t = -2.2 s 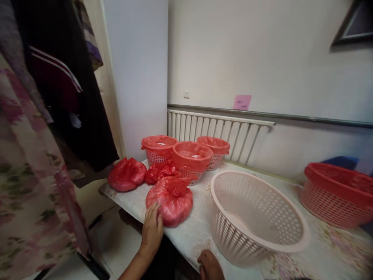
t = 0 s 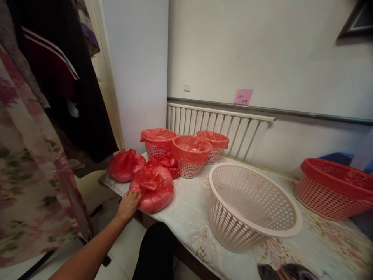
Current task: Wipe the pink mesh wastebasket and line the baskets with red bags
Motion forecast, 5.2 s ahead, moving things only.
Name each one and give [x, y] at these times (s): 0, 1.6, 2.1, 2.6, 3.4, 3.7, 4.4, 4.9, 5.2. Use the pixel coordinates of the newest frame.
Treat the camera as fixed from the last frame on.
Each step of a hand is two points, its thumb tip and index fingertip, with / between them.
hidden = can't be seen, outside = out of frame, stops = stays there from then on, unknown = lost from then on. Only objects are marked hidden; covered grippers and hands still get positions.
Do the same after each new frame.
filled red plastic bag: [153, 188] [146, 184] stops
pale pink mesh wastebasket: [249, 207] [249, 207] [249, 207] [249, 207] [247, 199] [246, 198] [251, 195] [247, 204] [246, 205]
gray cleaning cloth: [288, 273] [288, 273] outside outside [276, 238] [284, 233] [274, 235] [288, 233] [288, 230]
left hand: [137, 199]/[142, 199] [143, 197]/[130, 189] [145, 210]/[136, 202] [216, 215]/[219, 200] [254, 221]/[254, 231] [258, 224]/[255, 229] [247, 220]/[245, 226] [252, 224]/[244, 221] [240, 212]/[236, 212]

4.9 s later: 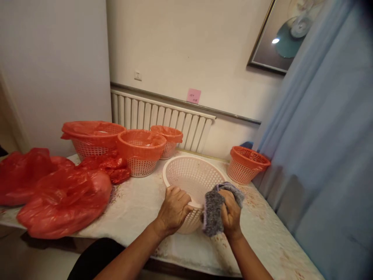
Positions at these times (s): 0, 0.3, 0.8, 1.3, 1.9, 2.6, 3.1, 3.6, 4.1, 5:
pale pink mesh wastebasket: [194, 191] [192, 193] [196, 183] [196, 192] stops
gray cleaning cloth: [220, 205] [220, 203] [210, 211] [222, 205] [223, 206] [224, 208] [224, 209] [224, 208] [227, 200] [229, 205]
left hand: [194, 208]/[190, 207] [185, 200]/[183, 201] [191, 201]/[189, 208] [193, 199]/[190, 206] [193, 201]/[190, 208] [192, 204]/[190, 211] [192, 204]/[190, 212] [192, 204]/[189, 211] [192, 200]/[190, 208] [197, 212]/[186, 210]
right hand: [222, 202]/[215, 197] [225, 197]/[219, 193] [203, 207]/[199, 207] [228, 199]/[221, 192] [229, 201]/[222, 194] [230, 203]/[223, 196] [230, 204]/[223, 196] [230, 203]/[223, 195] [233, 192]/[227, 186] [235, 194]/[229, 190]

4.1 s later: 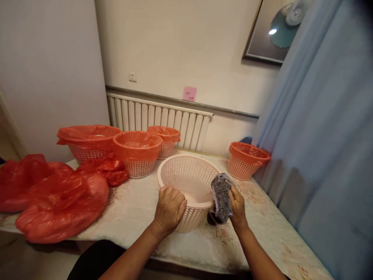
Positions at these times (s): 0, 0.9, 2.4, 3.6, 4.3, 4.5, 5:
pale pink mesh wastebasket: [188, 191] [193, 191] [211, 201] [207, 196] [207, 197] stops
gray cleaning cloth: [221, 198] [224, 202] [237, 198] [230, 195] [217, 199] [232, 197] [229, 195]
left hand: [184, 199]/[182, 207] [189, 211]/[179, 209] [203, 204]/[204, 207] [198, 213]/[202, 211] [193, 210]/[197, 211] [195, 209]/[198, 210] [192, 222]/[196, 216]
right hand: [227, 189]/[221, 183] [231, 190]/[225, 187] [232, 191]/[228, 181] [229, 193]/[225, 180] [210, 203]/[205, 187] [229, 194]/[226, 180] [235, 197]/[233, 181]

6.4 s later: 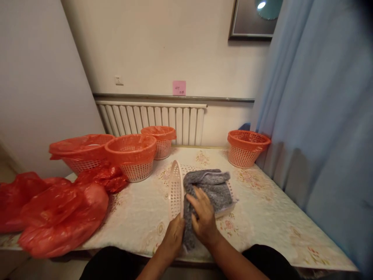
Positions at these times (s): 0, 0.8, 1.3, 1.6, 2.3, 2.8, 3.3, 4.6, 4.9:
gray cleaning cloth: [206, 196] [222, 188] [201, 196] [223, 186] [200, 197] [220, 188] [198, 198] [221, 186] [217, 187]
left hand: [184, 216]/[192, 212] [181, 221]/[188, 213] [180, 215]/[187, 212] [181, 215]/[188, 209] [179, 213]/[187, 214] [179, 223]/[185, 216] [179, 215]/[186, 217] [177, 213]/[185, 212] [176, 220]/[184, 215]
right hand: [199, 210]/[190, 192] [228, 188]/[226, 174] [195, 209]/[185, 195] [226, 187]/[224, 174] [194, 210]/[185, 196] [229, 189]/[228, 176] [190, 215]/[182, 201] [223, 189]/[223, 175] [221, 193]/[221, 177]

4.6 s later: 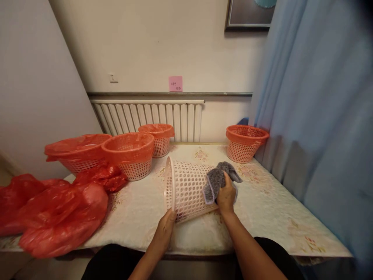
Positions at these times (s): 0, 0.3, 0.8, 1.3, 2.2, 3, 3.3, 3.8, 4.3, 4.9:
gray cleaning cloth: [220, 181] [215, 183] [200, 191] [215, 183] [214, 183] [212, 185] [214, 183] [196, 193] [214, 183] [202, 190]
left hand: [176, 210]/[184, 208] [175, 216]/[183, 211] [176, 208]/[184, 214] [175, 218]/[182, 214] [176, 212]/[184, 212] [177, 211]/[184, 213] [176, 221]/[182, 216] [176, 211]/[182, 214] [175, 207]/[182, 212] [175, 212]/[180, 215]
right hand: [221, 184]/[221, 171] [220, 188]/[220, 173] [198, 198]/[192, 185] [221, 186]/[221, 171] [220, 185]/[219, 171] [212, 186]/[210, 174] [218, 185]/[218, 172] [190, 207]/[182, 194] [218, 184]/[217, 173] [199, 195]/[197, 181]

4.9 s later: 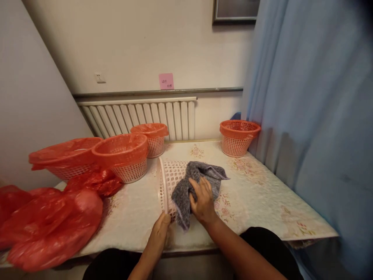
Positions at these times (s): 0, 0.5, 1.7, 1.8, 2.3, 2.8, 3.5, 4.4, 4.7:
gray cleaning cloth: [196, 187] [191, 188] [190, 191] [200, 183] [209, 178] [191, 186] [188, 189] [210, 176] [195, 185]
right hand: [194, 192]/[191, 179] [186, 202]/[181, 191] [189, 200]/[183, 189] [200, 187]/[197, 176] [210, 180]/[208, 170] [194, 196]/[186, 184] [186, 205]/[177, 193] [211, 181]/[208, 170] [192, 199]/[186, 187]

